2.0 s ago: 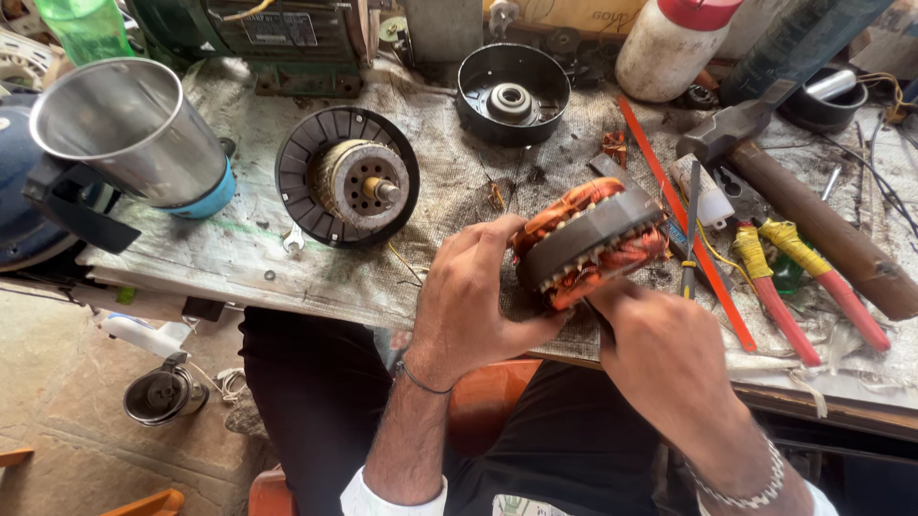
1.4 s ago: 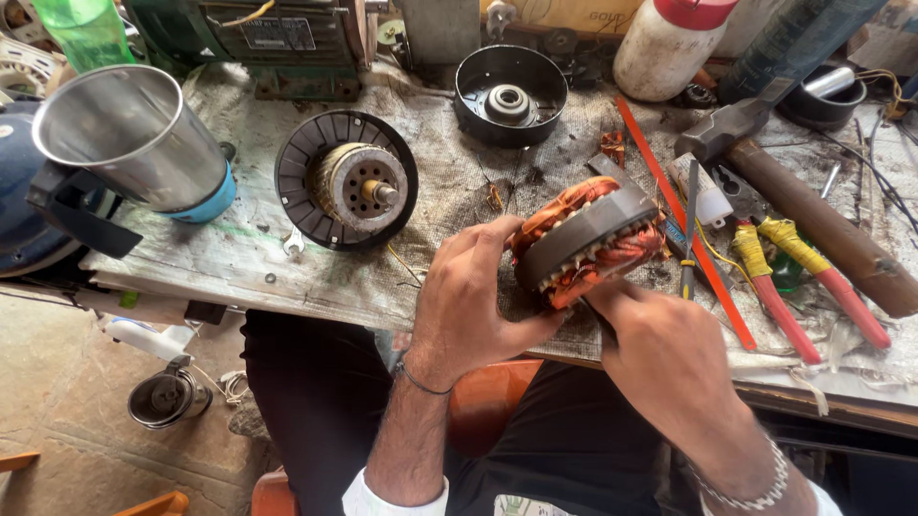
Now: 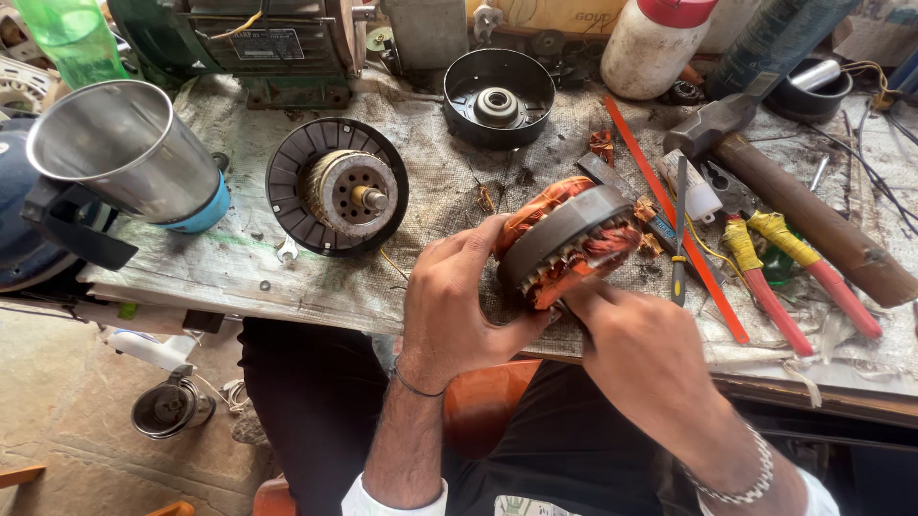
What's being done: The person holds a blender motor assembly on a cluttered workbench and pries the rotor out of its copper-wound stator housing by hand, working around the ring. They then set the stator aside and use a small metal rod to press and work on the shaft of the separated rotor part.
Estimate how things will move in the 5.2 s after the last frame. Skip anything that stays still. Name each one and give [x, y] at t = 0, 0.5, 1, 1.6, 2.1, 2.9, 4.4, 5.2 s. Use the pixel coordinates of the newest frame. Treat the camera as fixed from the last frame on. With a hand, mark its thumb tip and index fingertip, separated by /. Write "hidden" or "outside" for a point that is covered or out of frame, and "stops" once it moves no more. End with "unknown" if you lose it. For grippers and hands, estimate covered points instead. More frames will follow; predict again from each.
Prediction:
dark slim hand tool: [579, 324] [609, 311] [599, 312] [588, 313] [598, 323] [587, 317] [583, 323] [591, 328]
left hand: [536, 307]/[508, 212] [553, 308]/[512, 195] [540, 306]/[511, 196] [544, 311]/[513, 194] [555, 315]/[523, 192] [551, 310]/[519, 193] [537, 312]/[502, 216] [537, 309]/[505, 216]
right hand: [595, 330]/[575, 303] [613, 321]/[593, 283] [597, 335]/[578, 296] [593, 321]/[591, 299] [611, 323]/[586, 294] [591, 331]/[593, 304] [581, 329]/[578, 300] [593, 323]/[577, 298]

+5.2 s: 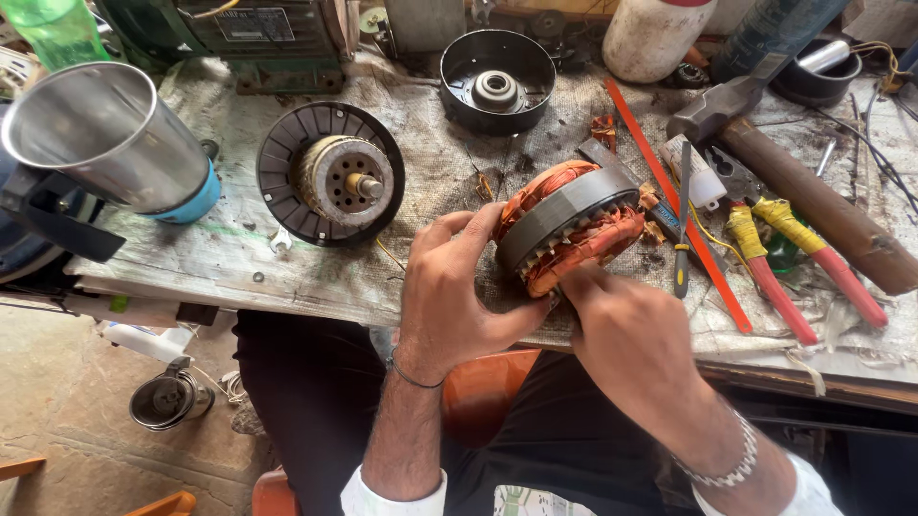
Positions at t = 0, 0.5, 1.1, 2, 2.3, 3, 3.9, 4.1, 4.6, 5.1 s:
left hand: [537, 299]/[504, 204] [548, 305]/[517, 204] [546, 307]/[514, 203] [550, 304]/[518, 200] [549, 304]/[517, 196] [552, 309]/[521, 201] [548, 309]/[523, 202] [548, 306]/[519, 200] [560, 301]/[515, 194] [546, 297]/[509, 202]

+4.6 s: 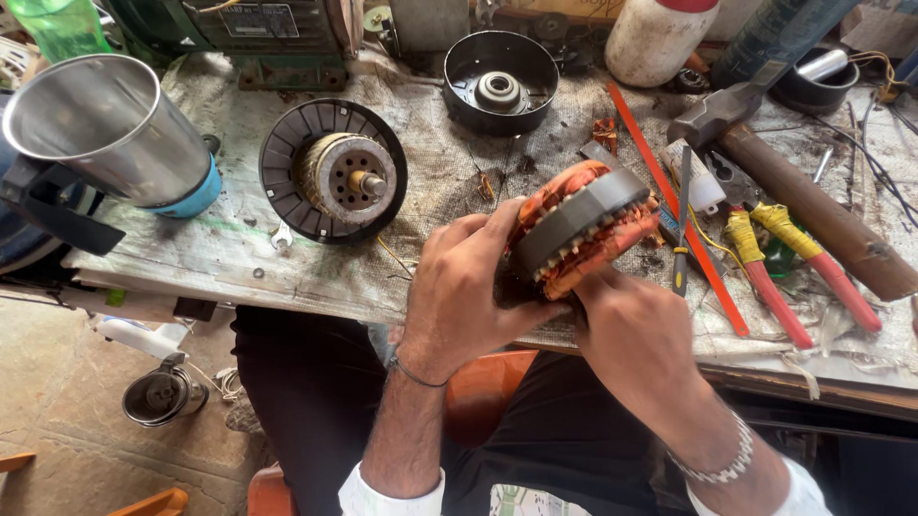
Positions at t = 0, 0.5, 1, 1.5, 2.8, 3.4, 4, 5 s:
dark slim hand tool: [579, 311] [589, 313] [599, 315] [596, 311] [588, 303] [593, 319] [587, 306] [584, 317]
right hand: [581, 313]/[584, 294] [589, 313]/[580, 294] [602, 313]/[597, 295] [606, 319]/[590, 287] [593, 309]/[593, 288] [598, 322]/[586, 296] [590, 312]/[589, 290] [595, 322]/[587, 293]

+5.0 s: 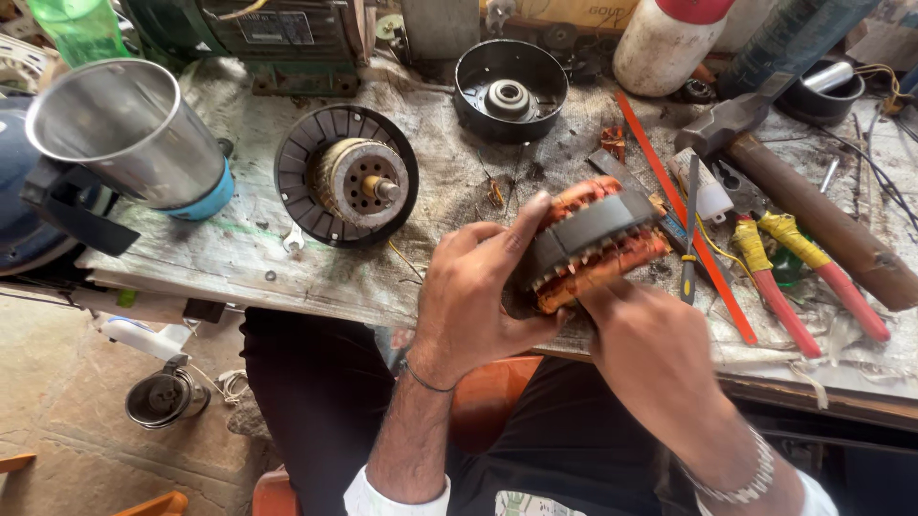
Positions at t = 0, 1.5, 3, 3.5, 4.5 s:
left hand: [555, 316]/[537, 192] [549, 307]/[520, 205] [563, 316]/[526, 191] [561, 313]/[520, 193] [551, 316]/[516, 195]
right hand: [600, 329]/[593, 299] [611, 334]/[591, 299] [594, 323]/[593, 293] [594, 312]/[591, 287] [586, 323]/[587, 300]

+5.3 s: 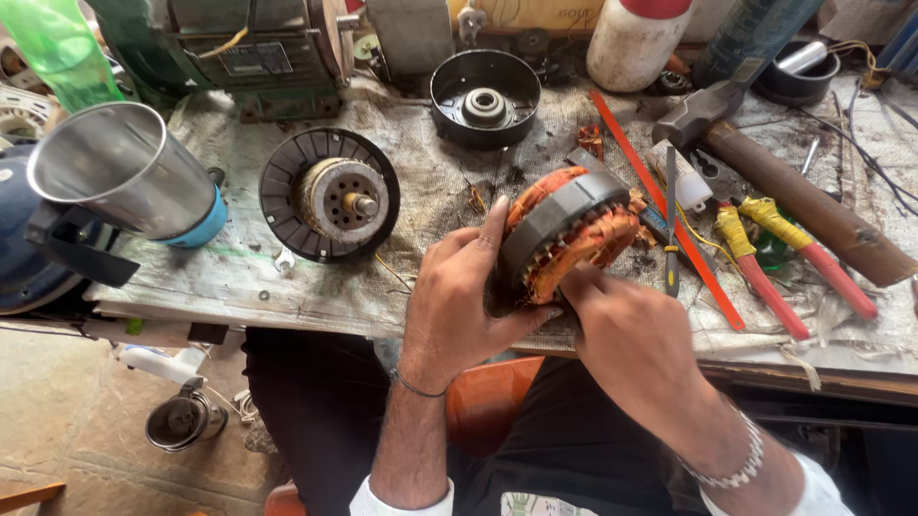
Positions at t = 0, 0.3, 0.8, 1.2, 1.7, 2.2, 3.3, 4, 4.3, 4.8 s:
left hand: [541, 313]/[499, 198] [549, 308]/[500, 195] [543, 309]/[502, 206] [535, 312]/[502, 212] [537, 321]/[508, 211] [539, 319]/[505, 209] [545, 324]/[501, 207] [551, 331]/[513, 208] [547, 323]/[502, 205] [535, 316]/[498, 207]
right hand: [591, 319]/[575, 292] [590, 305]/[575, 282] [581, 319]/[577, 292] [583, 324]/[575, 296] [593, 342]/[582, 309] [579, 325]/[573, 299] [578, 323]/[574, 301] [588, 331]/[581, 304] [582, 338]/[571, 308] [570, 325]/[566, 302]

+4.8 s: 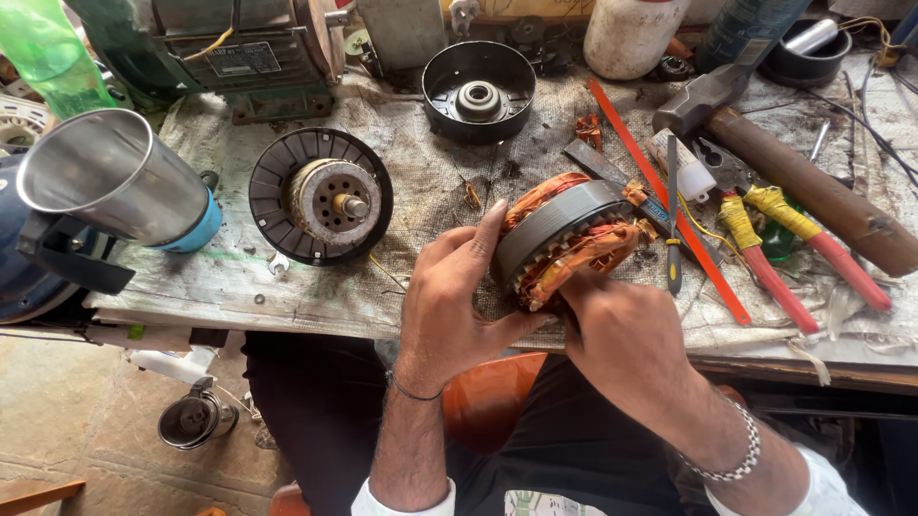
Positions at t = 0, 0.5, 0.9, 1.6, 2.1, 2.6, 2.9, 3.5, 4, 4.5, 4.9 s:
left hand: [536, 313]/[495, 203] [519, 308]/[493, 207] [530, 315]/[500, 204] [547, 334]/[500, 195] [548, 326]/[512, 195] [540, 317]/[506, 194] [544, 319]/[507, 194] [546, 317]/[510, 196] [538, 315]/[509, 199] [536, 324]/[514, 194] [537, 326]/[515, 194]
right hand: [573, 321]/[569, 298] [566, 319]/[560, 287] [590, 329]/[573, 297] [584, 322]/[576, 298] [587, 323]/[573, 297] [584, 315]/[573, 293] [586, 320]/[579, 297] [595, 320]/[581, 299] [587, 325]/[574, 301] [583, 315]/[578, 295] [601, 330]/[582, 301]

